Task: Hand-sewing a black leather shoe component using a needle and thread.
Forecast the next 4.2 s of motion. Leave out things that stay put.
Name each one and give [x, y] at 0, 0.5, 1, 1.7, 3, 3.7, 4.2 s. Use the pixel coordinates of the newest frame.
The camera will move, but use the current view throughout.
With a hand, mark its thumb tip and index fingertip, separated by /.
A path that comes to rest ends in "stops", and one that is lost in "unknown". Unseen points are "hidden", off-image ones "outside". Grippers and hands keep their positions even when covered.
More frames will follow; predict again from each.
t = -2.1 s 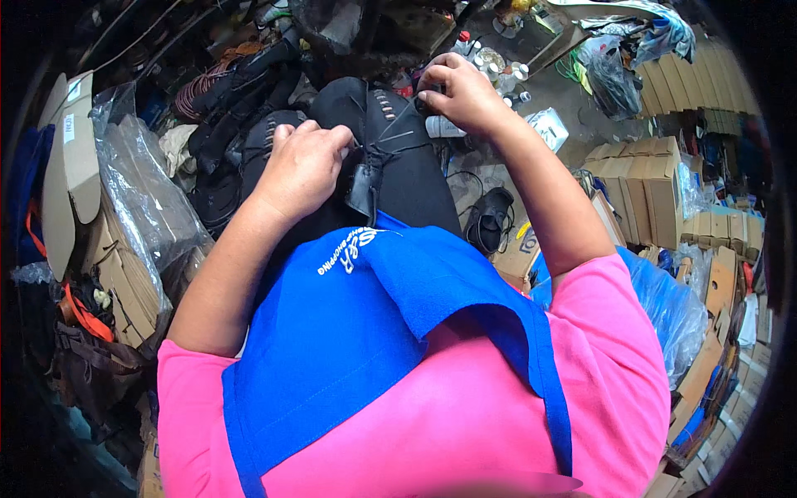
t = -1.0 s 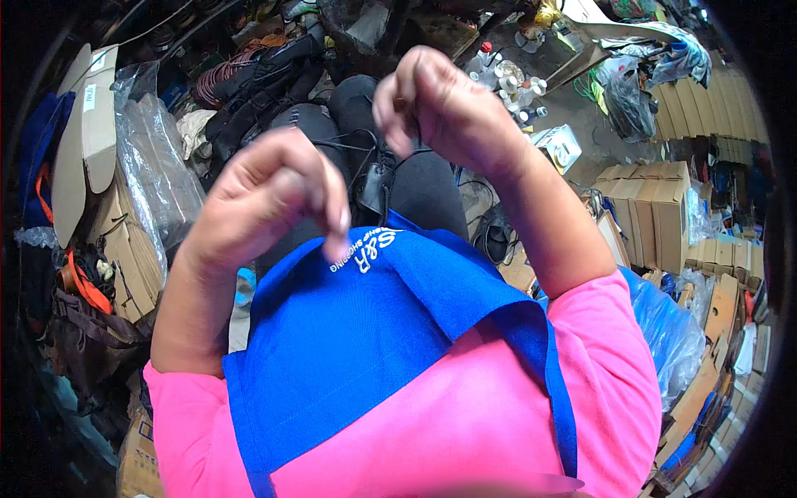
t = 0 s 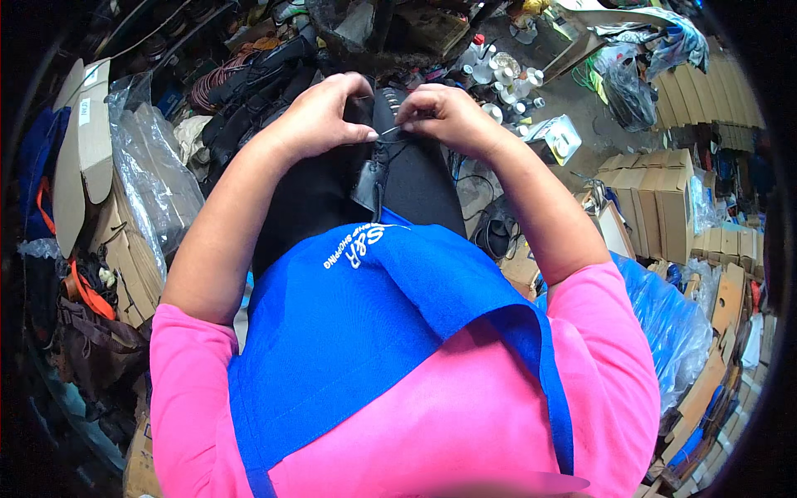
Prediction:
black sewing thread: [392, 149] [379, 143] [362, 143] [339, 143] [269, 170] stops
left hand: [369, 123]/[363, 86] [365, 142]/[371, 129] [350, 147]/[368, 132] [266, 166]/[260, 158] [383, 203]/[360, 157] [337, 199]/[338, 182] [363, 208]/[347, 192]
right hand: [409, 125]/[402, 119] [401, 145]/[392, 137] [393, 152]/[393, 146] [405, 131]/[415, 121] [379, 113]/[403, 100] [378, 122]/[397, 127] [395, 129]/[419, 129]

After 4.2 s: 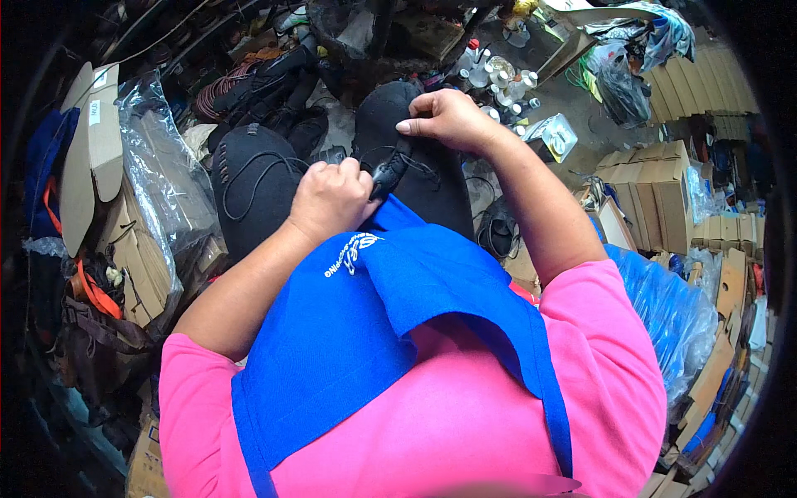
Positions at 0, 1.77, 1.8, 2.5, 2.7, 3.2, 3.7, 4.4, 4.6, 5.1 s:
black leather shoe upper: [389, 159] [372, 155] [371, 155] [374, 151] [374, 152] [372, 150] [373, 153] [372, 151] [371, 145] [371, 142]
black sewing thread: [259, 168] [259, 168] [259, 168] [401, 154] [401, 154] [401, 153] [401, 156] [403, 155] [361, 127] [345, 136]
left hand: [370, 205]/[355, 189] [378, 127]/[385, 115] [377, 128]/[386, 117] [373, 125]/[391, 115] [379, 122]/[393, 114] [369, 134]/[392, 120] [378, 129]/[392, 118] [375, 136]/[393, 117] [332, 116]/[329, 104] [245, 142]/[263, 117]
right hand: [399, 129]/[422, 129] [426, 151]/[406, 138] [426, 151]/[405, 139] [420, 152]/[406, 139] [427, 149]/[410, 139] [423, 157]/[405, 143] [417, 149]/[406, 141] [400, 146]/[396, 136] [407, 145]/[399, 135] [418, 161]/[395, 142]

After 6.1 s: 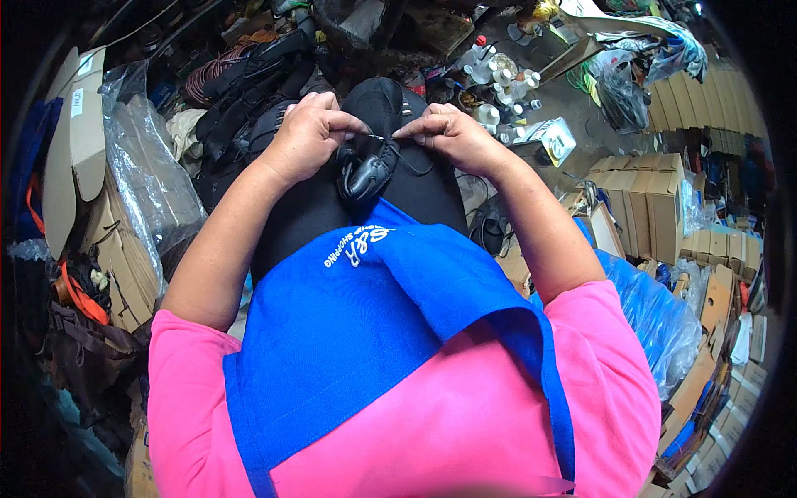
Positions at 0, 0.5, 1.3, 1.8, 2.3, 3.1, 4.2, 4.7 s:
metal sewing needle: [390, 137] [389, 136] [390, 136] [392, 139] [409, 138] hidden hidden [402, 131]
black sewing thread: [401, 154] [405, 157] [398, 157] [402, 159] [405, 156] [369, 135] [369, 132] [405, 147]
left hand: [344, 139]/[362, 129] [359, 133]/[373, 126] [363, 142]/[364, 128] [356, 136]/[360, 126] [358, 140]/[360, 132] [236, 147]/[242, 140] unknown

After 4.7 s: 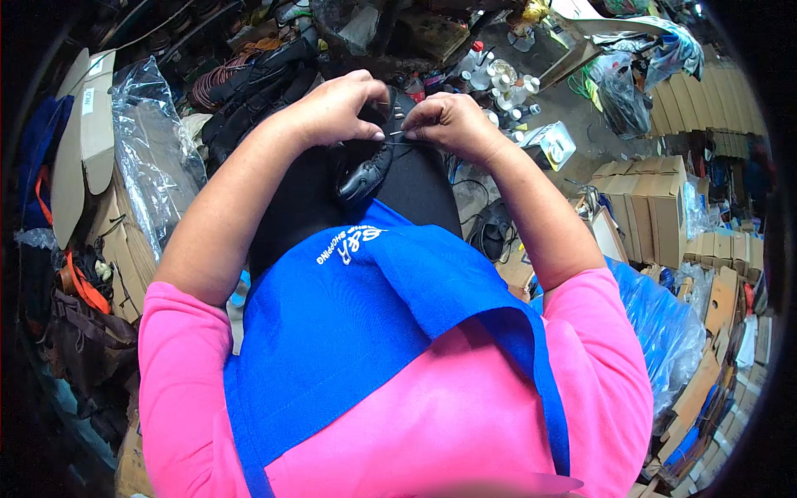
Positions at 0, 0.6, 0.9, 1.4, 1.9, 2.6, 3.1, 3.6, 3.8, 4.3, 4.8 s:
metal sewing needle: [395, 133] [384, 145] [382, 146] hidden hidden [409, 155] [405, 155] [400, 155] [417, 146] [393, 142] [391, 143]
black sewing thread: [398, 149] [383, 150] [380, 148] [374, 145] [368, 143] [358, 134] [409, 151] [294, 124] [400, 156] stops
left hand: [377, 134]/[388, 100] [366, 146]/[379, 136] [362, 148]/[383, 137] [365, 134]/[377, 114] [349, 148]/[348, 133] [281, 61]/[274, 90] [378, 124]/[375, 88] [393, 137]/[393, 98] [384, 131]/[386, 97] [376, 128]/[384, 115] [376, 128]/[388, 120]
right hand: [414, 136]/[409, 128] [399, 153]/[393, 144] [402, 155]/[390, 147] [386, 146]/[387, 139] [411, 137]/[418, 131] [439, 170]/[448, 176] [464, 144]/[466, 133] [411, 166]/[428, 164] [434, 176]/[444, 172] [423, 155]/[405, 141] [411, 162]/[404, 147]

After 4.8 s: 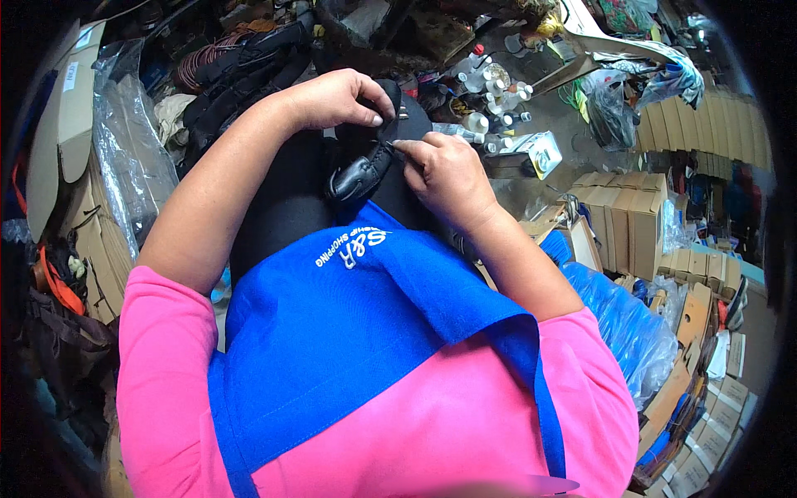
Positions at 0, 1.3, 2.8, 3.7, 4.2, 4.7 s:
black sewing thread: [394, 157] [403, 160] [397, 157] [394, 155] [391, 155] [375, 144]
left hand: [375, 127]/[388, 119] [372, 133]/[392, 118] [332, 134]/[352, 127] [349, 143]/[363, 131] [368, 142]/[367, 135] [343, 141]/[343, 132]
right hand: [410, 166]/[403, 150] [414, 151]/[400, 142] [413, 145]/[393, 138] [406, 152]/[391, 138] [391, 149]/[387, 136] [410, 152]/[414, 142]

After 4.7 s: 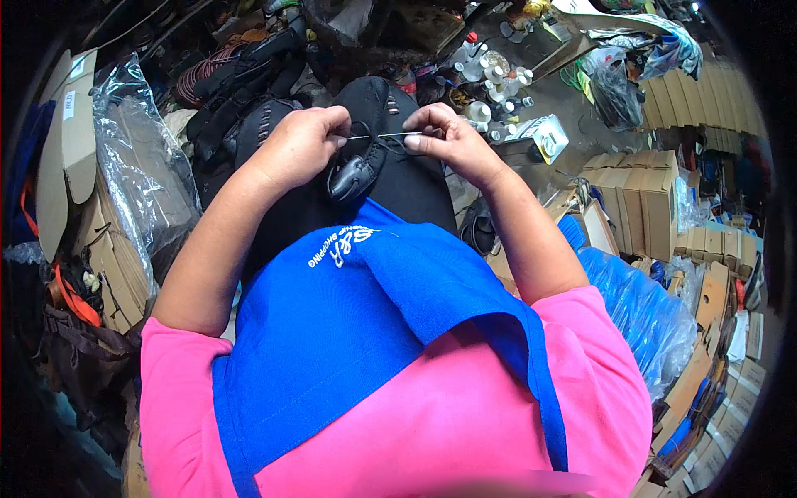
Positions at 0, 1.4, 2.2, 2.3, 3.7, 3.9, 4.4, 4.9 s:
metal sewing needle: [397, 134] [460, 131] hidden hidden [381, 141] hidden hidden hidden
black sewing thread: [374, 141] [356, 136] [338, 145] [338, 139] hidden hidden hidden [375, 138]
left hand: [339, 141]/[338, 131] [226, 148]/[232, 142] [37, 253]/[34, 250] [33, 262]/[30, 259] [360, 146]/[380, 132] [353, 145]/[372, 132] [357, 130]/[369, 113] [351, 146]/[348, 130]
right hand: [406, 145]/[410, 135] [480, 130]/[470, 122] [606, 190]/[606, 184] [618, 200]/[619, 193] [407, 152]/[391, 144] [392, 146]/[386, 139] [379, 142]/[378, 130] [397, 147]/[409, 136]

